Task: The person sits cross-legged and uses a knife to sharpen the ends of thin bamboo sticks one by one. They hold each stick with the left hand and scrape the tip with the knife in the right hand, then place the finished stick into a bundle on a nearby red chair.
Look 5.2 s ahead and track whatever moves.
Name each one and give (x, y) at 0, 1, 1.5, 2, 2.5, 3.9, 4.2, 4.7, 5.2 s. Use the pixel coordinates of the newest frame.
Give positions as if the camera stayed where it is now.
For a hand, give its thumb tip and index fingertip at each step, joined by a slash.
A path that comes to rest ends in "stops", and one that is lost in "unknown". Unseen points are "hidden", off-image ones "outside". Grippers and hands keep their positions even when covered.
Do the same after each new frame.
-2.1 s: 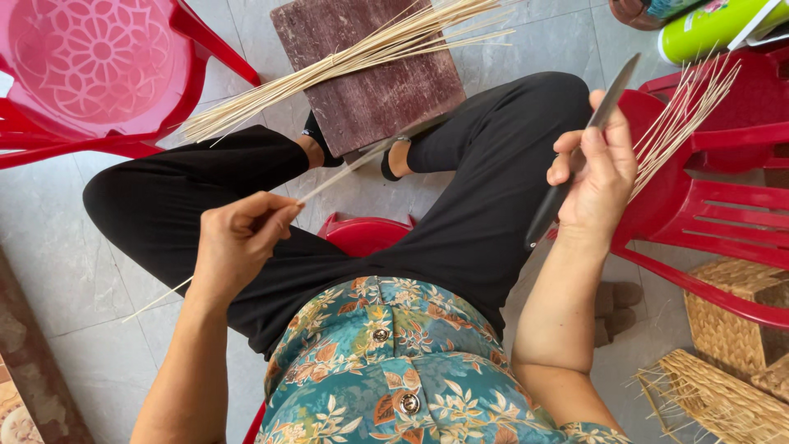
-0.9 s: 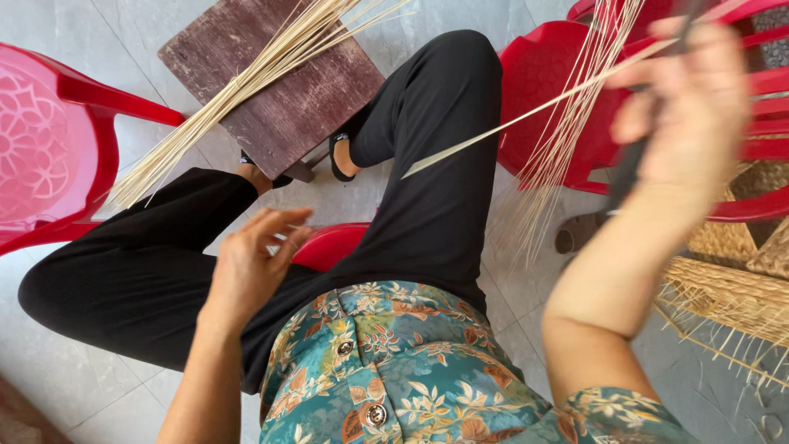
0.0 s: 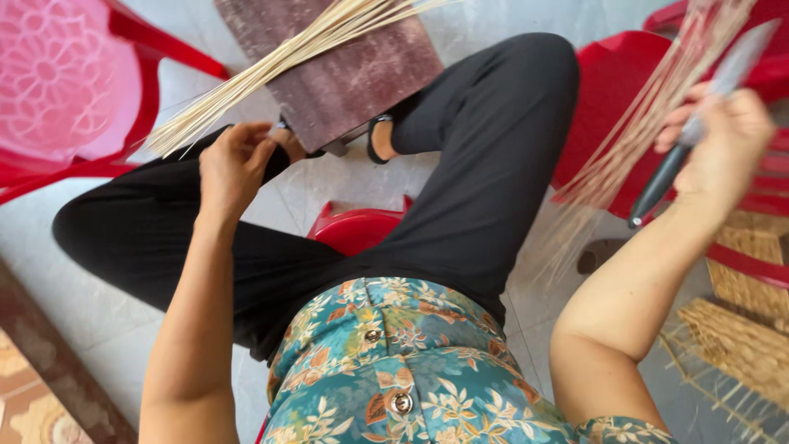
black-handled knife: (697, 127) (448, 61) (452, 61) (448, 64) (445, 82) (460, 79) (507, 58) (538, 67) (531, 72)
long bamboo stick: hidden hidden hidden hidden outside (427, 30) (458, 33) (456, 106) (458, 100)
thin bamboo stick: hidden hidden (362, 53) (394, 45) (411, 51) (408, 72) (408, 72) (408, 72) (427, 73)
thin bamboo stick with frayed tip: hidden hidden hidden hidden hidden (320, 20) (313, 27) (296, 78) (296, 78)
left hand: (271, 141)/(266, 124) (323, 52)/(317, 54) (324, 46)/(317, 50) (340, 6)/(342, 1) outside (312, 28)/(312, 31) (301, 43)/(298, 44) (373, 104)/(353, 104) (380, 133)/(379, 126)
right hand: (713, 99)/(696, 105) (450, 29)/(435, 32) (453, 28)/(438, 30) (450, 32)/(439, 32) (442, 42)/(435, 30) (457, 37)/outside (510, 26)/outside (559, 48)/outside (552, 47)/outside

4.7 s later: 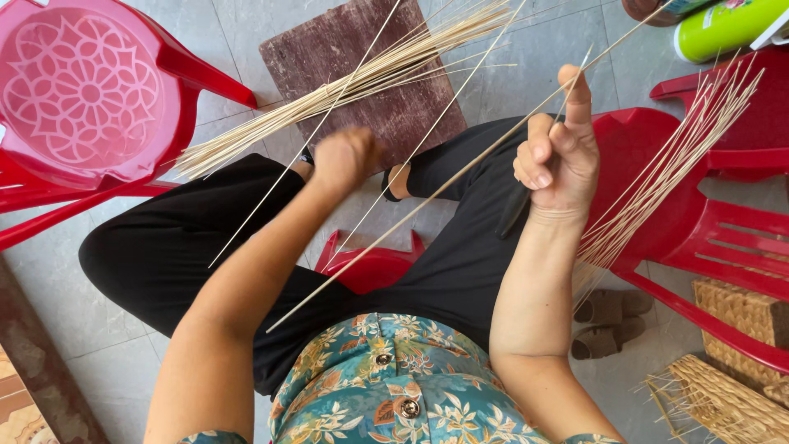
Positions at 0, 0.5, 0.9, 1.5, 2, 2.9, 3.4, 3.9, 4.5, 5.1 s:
black-handled knife: (546, 142) (539, 145) (537, 145) (464, 162) (405, 231) (510, 190) (445, 240) (475, 204) (446, 242) (518, 190)
long bamboo stick: (469, 166) (471, 162) (469, 159) (427, 135) (389, 179) (344, 247) (333, 223) (357, 236) (345, 216) (354, 236)
thin bamboo stick: (432, 130) (442, 132) (361, 102) (324, 145) stops
left hand: (384, 145)/(364, 143) (388, 172)/(387, 165) (352, 109)/(352, 110) (398, 168)/(416, 165) (338, 234)/(353, 239) (291, 284)/(307, 293) (303, 256)/(323, 262) (298, 278)/(317, 288) (310, 252)/(329, 256) (303, 273)/(320, 282)
right hand: (567, 129)/(572, 75) (560, 128)/(564, 73) (556, 126)/(560, 71) (457, 135)/(457, 81) (384, 219)/(373, 179) (512, 162)/(508, 131) (427, 225)/(423, 174) (468, 181)/(464, 151) (423, 230)/(418, 179) (520, 159)/(519, 133)

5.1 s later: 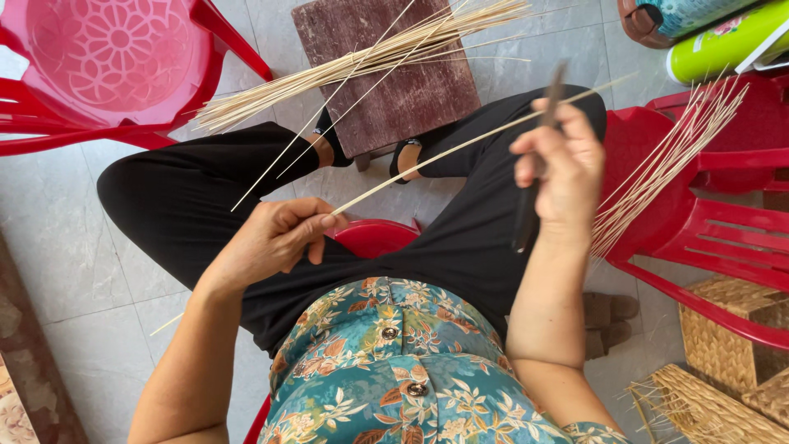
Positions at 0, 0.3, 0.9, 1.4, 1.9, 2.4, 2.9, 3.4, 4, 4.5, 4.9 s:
black-handled knife: (538, 158) (512, 184) (407, 202) (528, 145) (449, 183) (438, 185) (459, 171) (433, 187) (411, 189) (407, 190) (479, 161)
long bamboo stick: (382, 185) (361, 164) (410, 154) (430, 154) (376, 153) (396, 162) (406, 152) (435, 117) (462, 92) (419, 129) (438, 133)
left hand: (331, 213)/(344, 228) (338, 192)/(354, 201) (358, 195)/(368, 197) (336, 204)/(348, 209) (355, 177)/(363, 177) (356, 199)/(360, 199) (351, 198)/(356, 198) (363, 183)/(364, 180) (369, 183)/(379, 193) (354, 193)/(362, 192) (309, 212)/(320, 215)
right hand: (543, 127)/(543, 105) (506, 155)/(507, 113) (390, 196)/(382, 170) (533, 108)/(533, 83) (434, 162)/(425, 133) (419, 167)/(414, 141) (448, 144)/(440, 124) (410, 166)/(400, 143) (398, 185)/(386, 156) (395, 179)/(385, 157) (472, 136)/(464, 116)

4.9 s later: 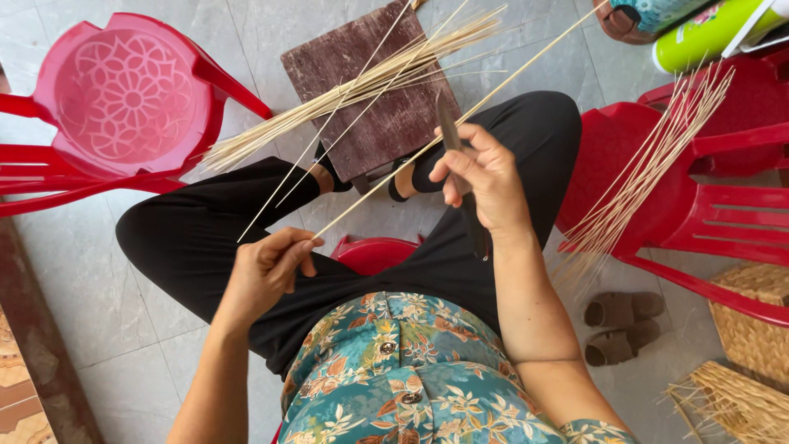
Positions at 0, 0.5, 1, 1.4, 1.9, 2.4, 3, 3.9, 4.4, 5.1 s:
black-handled knife: (461, 175) (437, 190) (403, 210) (479, 178) (445, 195) (440, 201) (479, 179) (499, 189) (421, 196) (391, 222)
long bamboo stick: (419, 154) (396, 171) (383, 170) (419, 172) (403, 174) (397, 181) (380, 194) (310, 217) (371, 185) (376, 187)
left hand: (308, 242)/(320, 243) (288, 253)/(296, 255) (343, 230)/(350, 223) (325, 243)/(336, 243) (338, 234)/(351, 232) (326, 235)/(338, 235) (315, 243)/(326, 239) (299, 229)/(313, 226) (334, 224)/(346, 226) (348, 219)/(361, 224)
right hand: (450, 153)/(441, 135) (424, 172)/(418, 143) (386, 195)/(379, 168) (467, 153)/(469, 124) (431, 180)/(426, 148) (430, 193)/(420, 158) (464, 159)/(460, 136) (493, 156)/(495, 117) (399, 185)/(392, 160) (378, 214)/(366, 189)

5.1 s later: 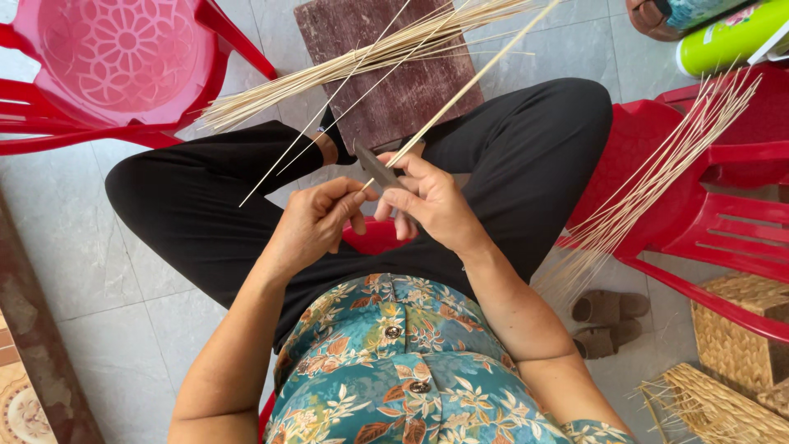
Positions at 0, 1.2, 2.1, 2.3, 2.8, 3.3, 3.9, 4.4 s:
black-handled knife: (407, 200) (407, 202) (411, 197) (412, 197) (428, 190) (456, 173) (423, 194) (419, 190)
long bamboo stick: (394, 160) (398, 161) (409, 160) (409, 160) (418, 159) (418, 157) (390, 157) (393, 153)
left hand: (362, 191)/(374, 198) (371, 178)/(380, 200) (374, 189)/(382, 208) (374, 188)/(383, 208) (380, 199)/(384, 219) (369, 202)/(374, 222) (368, 183)/(380, 200) (371, 180)/(383, 197)
right hand: (394, 189)/(383, 161) (394, 198)/(384, 166) (404, 191)/(395, 167) (404, 192)/(393, 168) (414, 182)/(407, 160) (447, 160)/(440, 126) (412, 184)/(419, 121) (410, 175)/(415, 127)

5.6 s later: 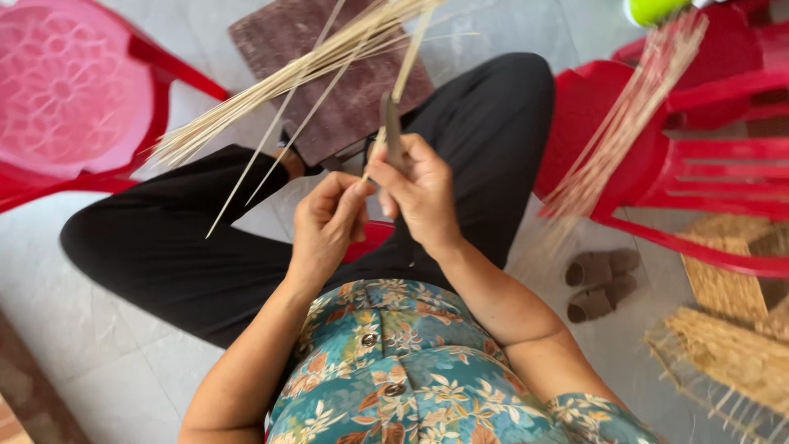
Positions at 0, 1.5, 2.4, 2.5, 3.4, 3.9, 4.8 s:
black-handled knife: (398, 170) (495, 178) (384, 197) (372, 197) (486, 129) (519, 122) (419, 162)
thin bamboo stick: (323, 99) (318, 94) (326, 153) (331, 169) (352, 158) (299, 117) (267, 226)
left hand: (360, 185)/(370, 192) (300, 148)/(298, 132) (310, 170)/(316, 166) (308, 197)/(313, 191) (208, 242)/(223, 235) (218, 241)/(230, 231) (258, 233)/(271, 226)
right hand: (372, 166)/(380, 160) (510, 142)/(501, 147) (372, 193)/(362, 150) (360, 196)/(346, 153) (478, 121)/(475, 85) (516, 116)/(520, 74) (411, 161)/(397, 125)

